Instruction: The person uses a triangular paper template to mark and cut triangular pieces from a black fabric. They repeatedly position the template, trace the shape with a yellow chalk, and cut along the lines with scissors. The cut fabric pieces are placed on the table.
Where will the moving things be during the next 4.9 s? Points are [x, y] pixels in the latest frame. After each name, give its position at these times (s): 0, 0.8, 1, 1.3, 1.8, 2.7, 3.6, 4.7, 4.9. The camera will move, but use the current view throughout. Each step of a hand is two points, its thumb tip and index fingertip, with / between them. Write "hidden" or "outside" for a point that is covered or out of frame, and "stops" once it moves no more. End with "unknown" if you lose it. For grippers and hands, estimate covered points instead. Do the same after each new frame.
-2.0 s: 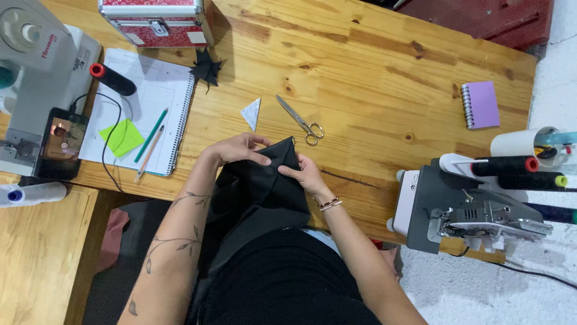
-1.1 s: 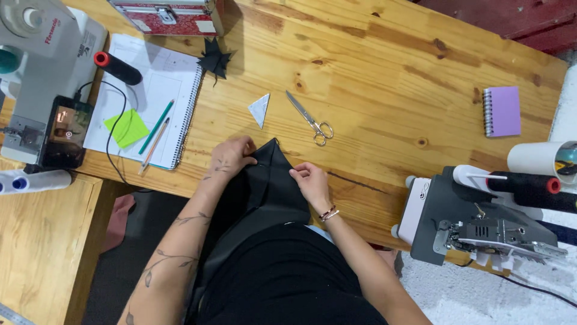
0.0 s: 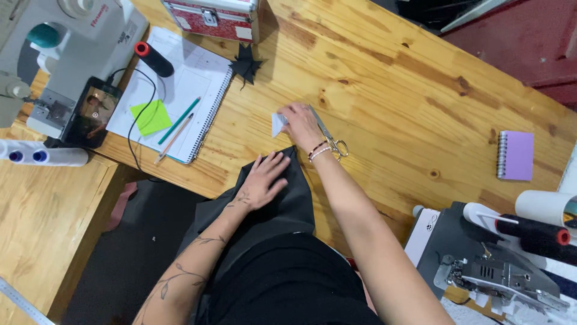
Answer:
white triangular paper template: [279, 123] [285, 156] [286, 154] [287, 153] [288, 155] stops
left hand: [286, 182]/[291, 160] [271, 172]/[270, 167] [276, 169]/[281, 162] [288, 180]/[291, 161] [288, 182]/[291, 161] [282, 177]/[288, 163] [288, 189]/[291, 162] [287, 161]/[293, 157] [285, 155]/[287, 160]
right hand: [282, 129]/[278, 112] [292, 162]/[294, 151] [291, 160]/[292, 151] [292, 159]/[292, 152] [295, 164]/[289, 148] [297, 163]/[290, 147] [300, 162]/[294, 142] [300, 167]/[292, 148] [300, 167]/[299, 142]

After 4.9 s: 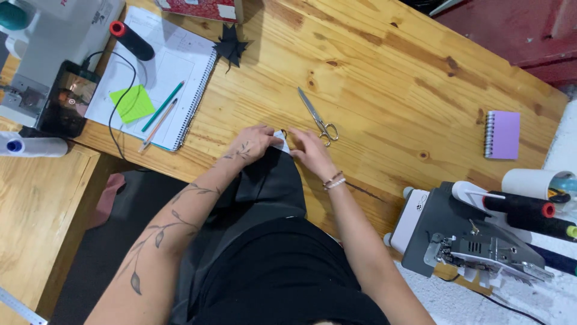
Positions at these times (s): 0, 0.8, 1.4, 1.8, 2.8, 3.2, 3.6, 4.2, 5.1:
small yellow chalk: hidden [295, 157] [270, 146] [264, 144] [279, 146] [275, 147] [278, 148] [297, 151] [255, 140]
left hand: [273, 141]/[276, 146] [274, 140]/[281, 140] [275, 140]/[282, 136] stops
right hand: [290, 154]/[287, 127] [296, 163]/[297, 157] [272, 150]/[273, 147] [268, 149]/[268, 147] [281, 152]/[280, 147] [277, 151]/[277, 150] [280, 151]/[281, 151] [299, 156]/[299, 153] [260, 145]/[261, 145]

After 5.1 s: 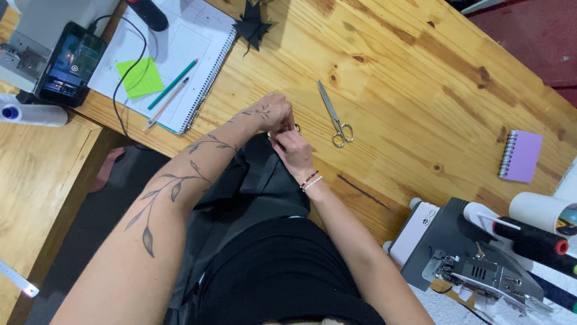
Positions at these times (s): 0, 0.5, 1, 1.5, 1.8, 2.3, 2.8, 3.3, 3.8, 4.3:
white triangular paper template: [287, 132] [287, 97] [282, 93] stops
metal scissors: [335, 120] [335, 120] [336, 118] [332, 171] [331, 168] [330, 167] [328, 166] [321, 165] [311, 160] [310, 161]
small yellow chalk: [269, 135] [323, 152] [327, 156] stops
left hand: [284, 128]/[292, 130] [279, 103]/[285, 95] [289, 156]/[285, 150] [294, 158]/[292, 153] [294, 159]/[292, 154] [296, 159]/[290, 154] [293, 159]/[288, 153] [285, 158]/[287, 151] stops
right hand: [272, 139]/[274, 139] [324, 155]/[327, 152] [341, 134]/[342, 127] [332, 195]/[348, 184] [330, 188]/[341, 181] [329, 186]/[343, 177] [326, 184]/[342, 175] [319, 186]/[338, 177] [311, 182]/[328, 171] [311, 180]/[329, 173]

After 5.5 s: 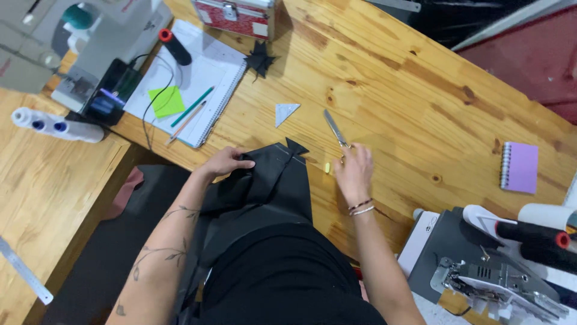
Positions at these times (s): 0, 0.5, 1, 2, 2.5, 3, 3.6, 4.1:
large black fabric: [255, 200] [244, 206] [234, 209] [170, 290] [163, 294] [192, 321] [191, 323] [211, 302]
left hand: [259, 167]/[254, 164] [254, 153]/[249, 151] [272, 146]/[266, 133] [128, 293]/[126, 275] [100, 310]/[125, 284] [173, 318]/[172, 311] [167, 321]/[145, 307] outside
right hand: [337, 162]/[340, 151] [274, 169]/[286, 147] [246, 223]/[226, 219] [146, 311]/[180, 284] [196, 294]/[199, 298] outside outside [301, 280]/[289, 236]

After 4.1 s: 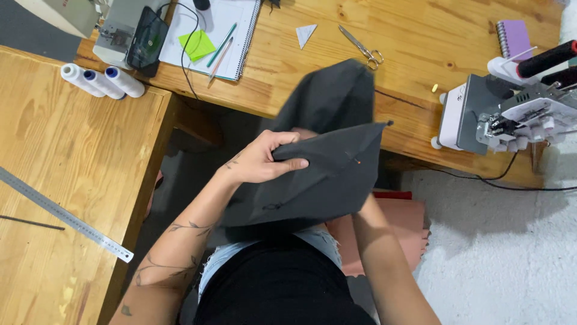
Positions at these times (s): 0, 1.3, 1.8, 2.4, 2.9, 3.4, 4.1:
large black fabric: [311, 167] [296, 141] [310, 113] [307, 107] [309, 101] [311, 99] [310, 106]
small black fabric triangle: hidden [342, 73] [342, 73] [342, 62] [315, 28] outside outside
left hand: [307, 161]/[293, 161] [299, 105]/[295, 93] [300, 78]/[296, 73] [296, 74]/[293, 63] [311, 57]/[306, 61] [309, 57]/[308, 55] [304, 65]/[298, 64]
right hand: [379, 136]/[352, 116] [345, 120]/[342, 125] [348, 95]/[346, 98] [341, 56]/[347, 47] [320, 22]/[323, 21] [327, 63]/[324, 65] [336, 82]/[341, 84]

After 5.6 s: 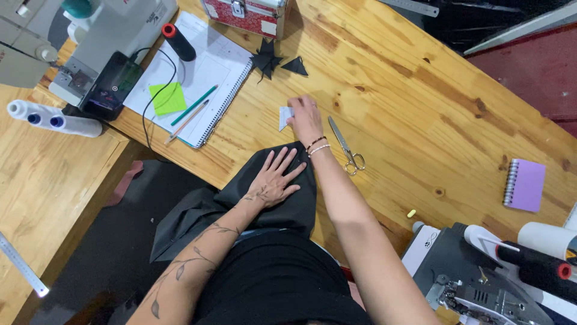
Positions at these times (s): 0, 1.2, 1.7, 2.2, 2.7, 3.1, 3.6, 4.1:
white triangular paper template: [285, 116] [301, 147] [303, 148] [302, 149] [303, 148] [304, 151] stops
left hand: [301, 187]/[307, 164] [301, 185]/[304, 152] [301, 185]/[306, 152] [301, 186]/[305, 152] [300, 186]/[304, 152] [300, 148]/[299, 155] stops
right hand: [288, 120]/[289, 104] [308, 152]/[309, 144] [318, 149]/[315, 140] [309, 158]/[304, 141] [309, 157]/[304, 140] [309, 158]/[304, 142] [376, 177]/[379, 168] [407, 210]/[412, 208]

